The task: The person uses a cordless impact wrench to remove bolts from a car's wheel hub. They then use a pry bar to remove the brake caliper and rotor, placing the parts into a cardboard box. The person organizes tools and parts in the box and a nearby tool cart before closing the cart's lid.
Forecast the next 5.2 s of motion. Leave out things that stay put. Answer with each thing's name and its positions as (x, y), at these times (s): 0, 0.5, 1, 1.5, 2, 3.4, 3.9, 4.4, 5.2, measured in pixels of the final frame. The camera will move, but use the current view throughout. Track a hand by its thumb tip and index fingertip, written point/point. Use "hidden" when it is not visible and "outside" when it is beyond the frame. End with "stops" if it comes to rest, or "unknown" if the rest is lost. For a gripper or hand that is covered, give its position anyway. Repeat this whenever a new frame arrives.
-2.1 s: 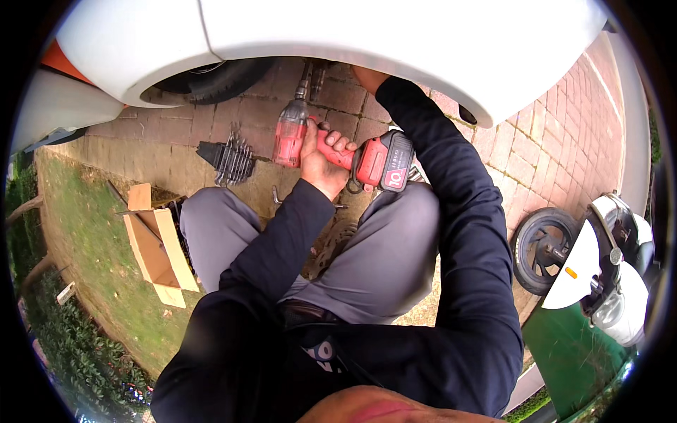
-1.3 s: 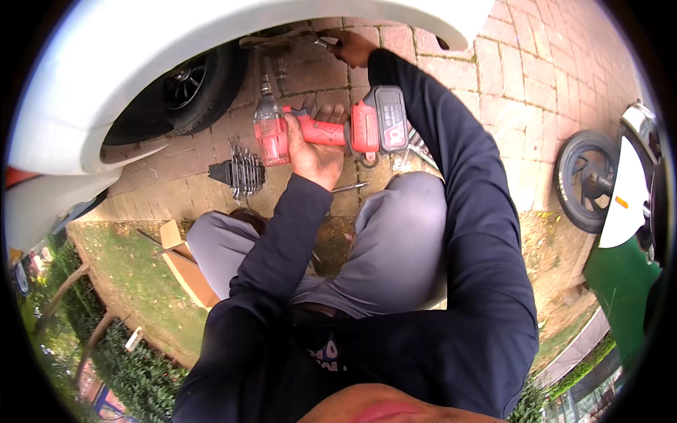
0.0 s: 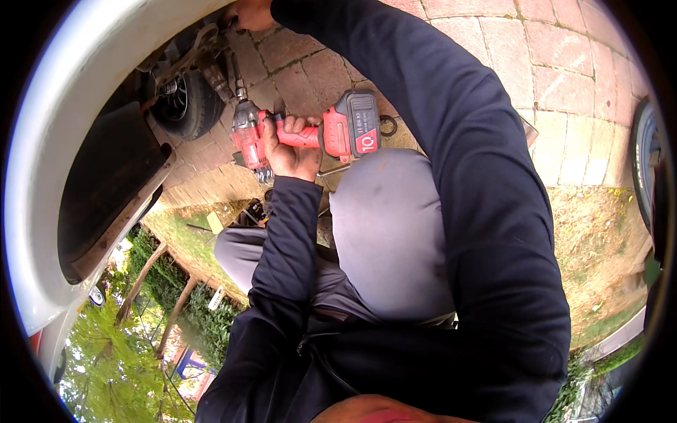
red cordless impact wrench: (301, 135) (305, 132) (305, 135) (308, 130) (309, 120) (316, 117) (319, 117) (322, 141) (297, 142)
left hand: (264, 121)/(277, 105) (268, 119)/(281, 101) (269, 122)/(282, 104) (270, 119)/(283, 99) (269, 104)/(278, 117) (274, 102)/(282, 106) (274, 100)/(285, 106) (298, 122)/(312, 126) (281, 158)/(270, 127)
right hand: (231, 29)/(220, 25) (231, 30)/(221, 27) (240, 24)/(230, 22) (244, 22)/(233, 20) (256, 18)/(246, 16) (291, 10)/(279, 10) (267, 13)/(257, 13) (345, 84)/(342, 56) (276, 134)/(278, 129)

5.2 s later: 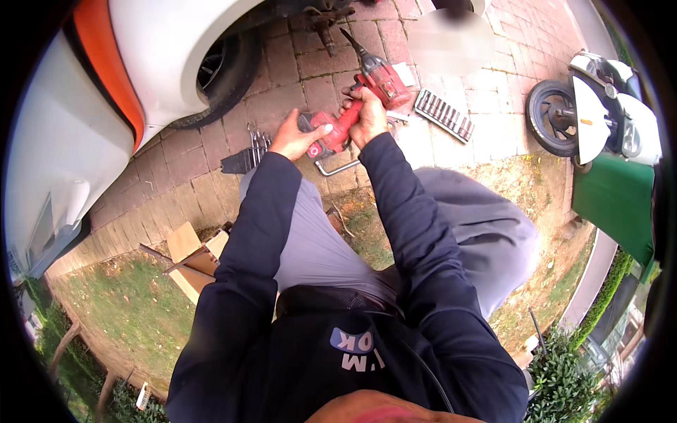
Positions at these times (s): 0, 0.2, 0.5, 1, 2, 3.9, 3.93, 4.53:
red cordless impact wrench: (354, 109) (341, 102) (336, 105) (324, 96) (328, 96) (308, 99) stops
left hand: (326, 129)/(308, 111) (314, 120)/(291, 100) (310, 122)/(287, 99) (282, 99)/(253, 79) (308, 126)/(288, 84) (293, 139)/(272, 99) (292, 139)/(271, 98) (283, 126)/(249, 84)
right hand: (354, 91)/(353, 91) (344, 84)/(343, 83) (340, 86)/(338, 84) (334, 80)/(328, 78) (317, 84)/(317, 87) (295, 93)/(296, 94) (295, 93)/(296, 94) (302, 91)/(304, 93)

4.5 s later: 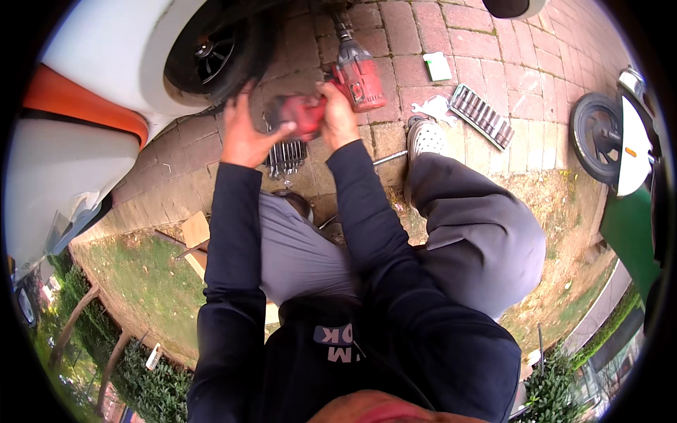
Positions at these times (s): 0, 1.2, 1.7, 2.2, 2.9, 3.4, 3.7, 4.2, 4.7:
red cordless impact wrench: (330, 97) (332, 92) (330, 105) (325, 101) (321, 101) (321, 98) (320, 99) (351, 93) (350, 89)
left hand: (293, 126)/(254, 79) (302, 132)/(279, 85) (305, 147)/(280, 99) (302, 144)/(276, 97) (297, 135)/(263, 87) (294, 134)/(272, 97) (291, 136)/(271, 95) (314, 136)/(296, 88) (312, 130)/(290, 85)
right hand: (319, 83)/(321, 86) (312, 85)/(312, 88) (319, 96)/(322, 98) (312, 91)/(314, 96) (306, 87)/(308, 91) (308, 89)/(312, 86) (306, 92)/(308, 92) (333, 87)/(335, 88) (329, 82)/(332, 86)

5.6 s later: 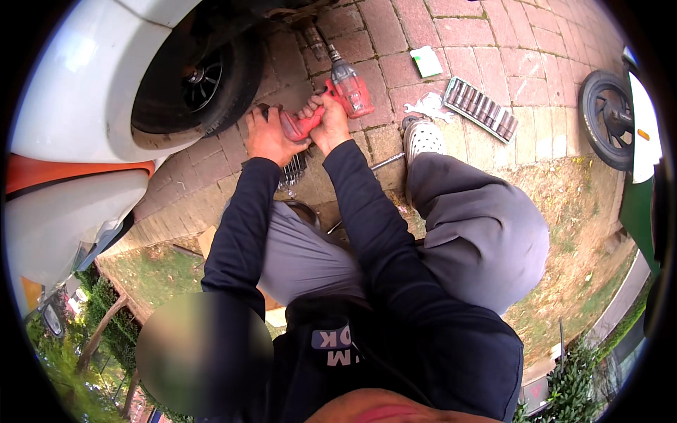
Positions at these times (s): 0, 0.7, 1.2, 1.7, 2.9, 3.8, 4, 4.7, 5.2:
red cordless impact wrench: (325, 107) (328, 114) (332, 154) (392, 172) (392, 190) stops
left hand: (304, 141)/(275, 107) (289, 138)/(255, 106) (235, 241)/(226, 236) (229, 204)/(221, 198) unknown
right hand: (314, 96)/(316, 99) (326, 96)/(327, 99) (338, 136)/(340, 133) (383, 174)/(376, 161) unknown

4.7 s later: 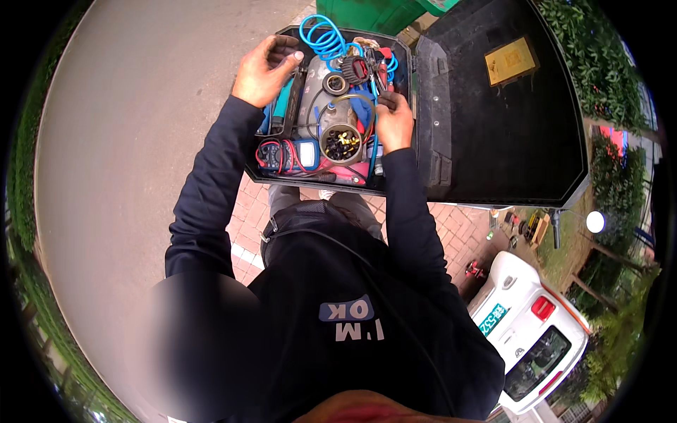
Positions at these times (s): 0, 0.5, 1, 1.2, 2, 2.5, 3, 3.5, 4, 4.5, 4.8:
long red jack handle: hidden hidden (372, 130) (420, 174) (514, 289) (530, 277) (525, 265) (489, 247) (463, 263) (464, 268) (456, 265)
short wooden-handled hammer: hidden hidden hidden hidden (518, 198) (518, 198) (518, 198) (520, 198) (506, 182) (510, 182) (512, 182)
clear jar of small parts: (341, 144) (344, 157) (311, 134) (324, 147) (351, 151) hidden hidden hidden hidden hidden hidden
left hand: (297, 57)/(294, 47) (337, 174)/(363, 133) (307, 152)/(316, 99) (322, 163)/(325, 113) (369, 165)/(355, 140) (539, 262)/(540, 257) (573, 245)/(573, 242) (536, 215)/(537, 214) (518, 193)/(515, 195) stops
right hand: (381, 109)/(385, 97) (359, 141)/(379, 137) (370, 134)/(389, 129) (369, 150)/(387, 137) (513, 342)/(515, 333) (517, 288)/(516, 285) (522, 274)/(518, 275) (492, 246)/(488, 247) (463, 257)/(459, 258) (462, 264)/(460, 265) (452, 261)/(451, 263)

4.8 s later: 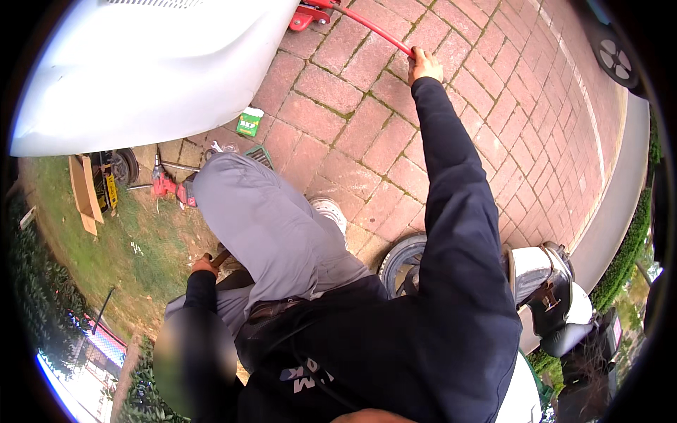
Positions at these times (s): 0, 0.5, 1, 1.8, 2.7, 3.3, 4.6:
long red jack handle: (379, 33) (398, 17) (398, 31) (400, 31) (418, 19) (412, 30) hidden
short wooden-handled hammer: (219, 258) (215, 262) (232, 246) (218, 236) (167, 238) (137, 237) (151, 222)
left hand: (216, 269)/(209, 260) (218, 260)/(207, 256) (221, 259)/(216, 260) (206, 263)/(199, 257) (151, 261)/(144, 258) (126, 257)/(121, 256) (133, 236)/(128, 228)
right hand: (409, 56)/(412, 49) (415, 25)/(420, 24) (412, 55)/(420, 44) (416, 52)/(422, 45) (430, 32)/(436, 26) (432, 40)/(438, 34) outside

